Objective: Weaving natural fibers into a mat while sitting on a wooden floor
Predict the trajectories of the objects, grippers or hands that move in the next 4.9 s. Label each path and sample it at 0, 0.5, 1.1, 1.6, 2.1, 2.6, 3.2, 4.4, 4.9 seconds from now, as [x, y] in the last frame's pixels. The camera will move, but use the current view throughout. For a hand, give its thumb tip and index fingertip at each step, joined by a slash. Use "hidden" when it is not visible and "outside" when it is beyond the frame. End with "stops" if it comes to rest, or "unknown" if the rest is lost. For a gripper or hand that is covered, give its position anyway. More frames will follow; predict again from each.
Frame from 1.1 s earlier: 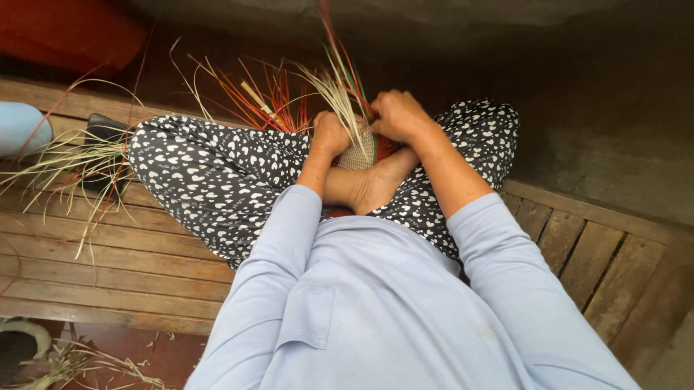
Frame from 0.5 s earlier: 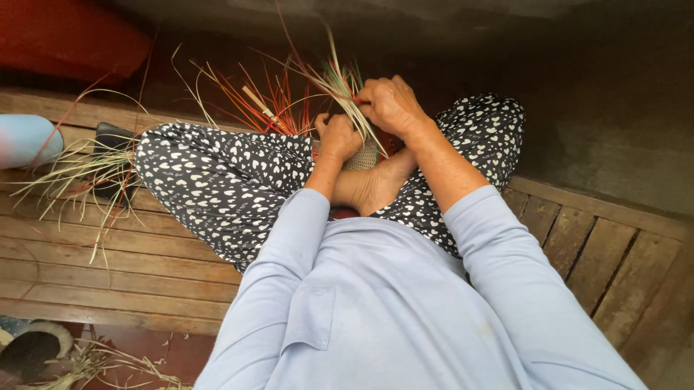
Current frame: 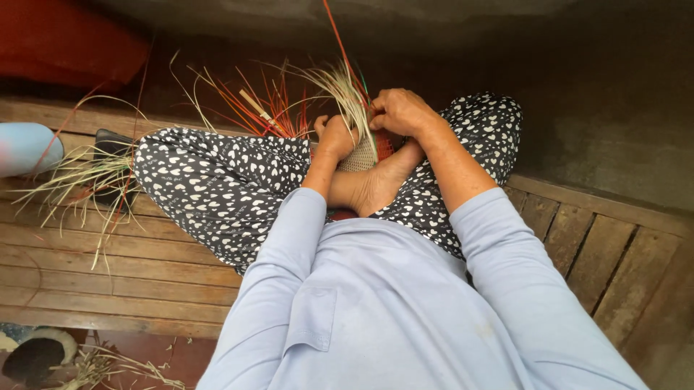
left hand: [363, 124]/[357, 128] [361, 124]/[359, 126] [353, 121]/[354, 120] [359, 113]/[356, 110] [363, 121]/[358, 121] [363, 116]/[356, 125] stops
right hand: [369, 122]/[371, 120] [353, 91]/[350, 89] [369, 111]/[373, 112] [363, 120]/[367, 119] [367, 120]/[371, 117] [357, 101]/[356, 96] [371, 119]/[374, 117] stops

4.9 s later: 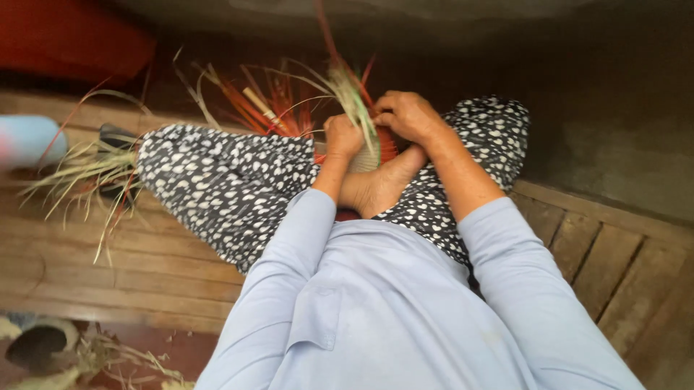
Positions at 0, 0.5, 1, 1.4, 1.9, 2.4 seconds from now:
partly woven mat with loose fiber strands: [367, 135] [375, 134] [349, 128] [356, 127] [361, 127] [368, 149]
left hand: [365, 120]/[360, 129] [376, 120]/[369, 128] [340, 76]/[336, 78] [350, 74]/[338, 80] [372, 60]/[363, 62] outside/[243, 10]
right hand: [373, 120]/[374, 117] [372, 101]/[370, 95] [339, 88]/[345, 69] [341, 101]/[353, 73] [383, 141]/[372, 133] [489, 286]/[466, 287]

